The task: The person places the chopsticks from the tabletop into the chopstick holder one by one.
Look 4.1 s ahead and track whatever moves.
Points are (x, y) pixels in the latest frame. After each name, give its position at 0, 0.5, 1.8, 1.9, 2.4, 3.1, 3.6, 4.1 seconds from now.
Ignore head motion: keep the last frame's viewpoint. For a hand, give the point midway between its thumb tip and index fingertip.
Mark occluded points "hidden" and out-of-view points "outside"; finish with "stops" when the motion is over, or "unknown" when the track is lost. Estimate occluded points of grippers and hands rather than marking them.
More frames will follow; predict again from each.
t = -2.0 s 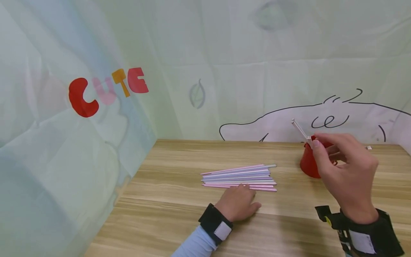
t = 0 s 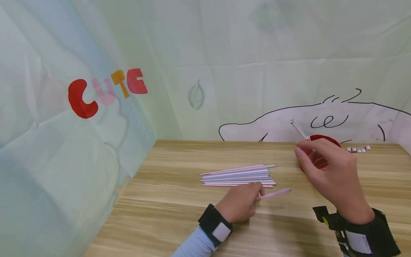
pink chopstick: (257, 199) (263, 190) (266, 177) (266, 177) (270, 176) (291, 160) (333, 142) (328, 144)
left hand: (253, 195) (257, 188) (256, 180) (256, 181) (255, 185) (237, 181) (226, 180) (225, 183)
right hand: (288, 150) (282, 154) (266, 171) (267, 171) (269, 169) (288, 151) (330, 135) (324, 132)

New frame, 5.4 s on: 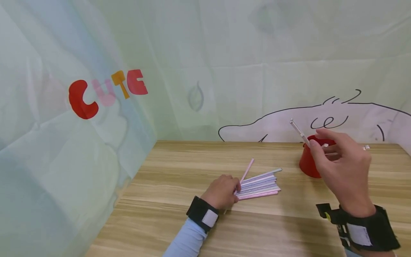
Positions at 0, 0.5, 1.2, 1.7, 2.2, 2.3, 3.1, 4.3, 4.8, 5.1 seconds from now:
pink chopstick: (240, 185) (247, 194) (260, 184) (265, 178) (269, 177) (269, 177) (287, 165) (321, 145) (323, 143) (315, 148)
left hand: (230, 193) (230, 197) (238, 193) (242, 189) (244, 189) (245, 189) (248, 190) (243, 193) (242, 195) (242, 197)
right hand: (305, 136) (299, 140) (291, 145) (279, 156) (275, 165) (275, 165) (281, 156) (308, 135) (313, 131) (314, 130)

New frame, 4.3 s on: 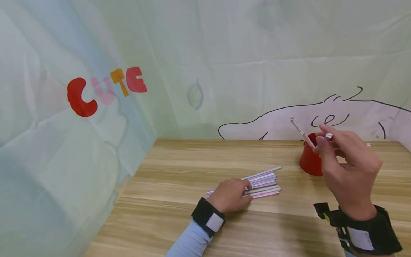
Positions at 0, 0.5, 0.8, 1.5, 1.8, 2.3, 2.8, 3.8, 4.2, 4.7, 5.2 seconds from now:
pale pink chopstick: (248, 195) (248, 195) (248, 195) (248, 198) (248, 199) (246, 200) (253, 197) (270, 179) (272, 175) (273, 175) (279, 168)
left hand: (242, 191) (242, 194) (241, 195) (236, 198) (236, 199) (236, 200) (241, 197) (255, 186) (257, 185) (258, 187) (257, 189)
right hand: (308, 134) (313, 129) (314, 128) (305, 134) (302, 136) (298, 137) (295, 140) (282, 148) (272, 161) (269, 164) (276, 157)

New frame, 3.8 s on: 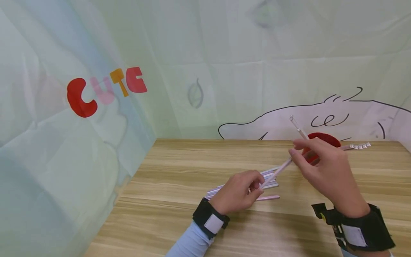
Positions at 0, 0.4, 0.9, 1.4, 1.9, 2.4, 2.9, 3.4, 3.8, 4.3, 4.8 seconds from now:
pale pink chopstick: (269, 179) (272, 176) (273, 175) (278, 169) (298, 158) (319, 146) (323, 143) (325, 142) hidden hidden hidden
left hand: (255, 187) (256, 185) (258, 187) (257, 189) (255, 192) (254, 194) (252, 195) (250, 194) (248, 196) (243, 200) (241, 202)
right hand: (282, 149) (271, 161) (269, 165) (275, 158) (298, 140) (311, 133) (314, 131) (318, 128) (321, 128) (314, 131) (310, 132)

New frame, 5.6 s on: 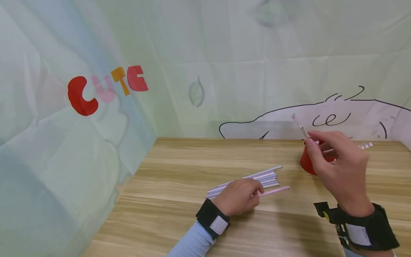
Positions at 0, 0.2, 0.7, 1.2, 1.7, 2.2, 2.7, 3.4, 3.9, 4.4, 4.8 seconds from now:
pink chopstick: (256, 196) (259, 191) (264, 186) (265, 181) (269, 178) (281, 167) (295, 164) (327, 149) (337, 143) hidden hidden
left hand: (251, 193) (254, 188) (257, 184) (258, 180) (260, 179) (260, 180) (257, 181) (250, 186) (244, 190) (242, 194) (242, 194)
right hand: (299, 138) (294, 141) (279, 152) (272, 161) (268, 164) (282, 150) (293, 143) (322, 132) (336, 130) (334, 124) (325, 128)

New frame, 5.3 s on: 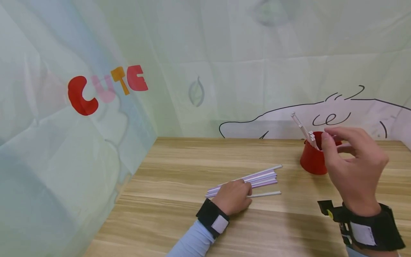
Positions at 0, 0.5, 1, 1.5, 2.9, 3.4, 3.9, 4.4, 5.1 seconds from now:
pale blue chopstick: (247, 196) (251, 202) (260, 200) (267, 194) (273, 175) (292, 163) (318, 146) (334, 139) hidden
left hand: (241, 195) (241, 199) (249, 197) (256, 192) (259, 181) (255, 181) (245, 181) (240, 185) (240, 190)
right hand: (316, 131) (308, 133) (304, 136) (300, 139) (275, 162) (289, 148) (314, 131) (334, 127) (327, 125)

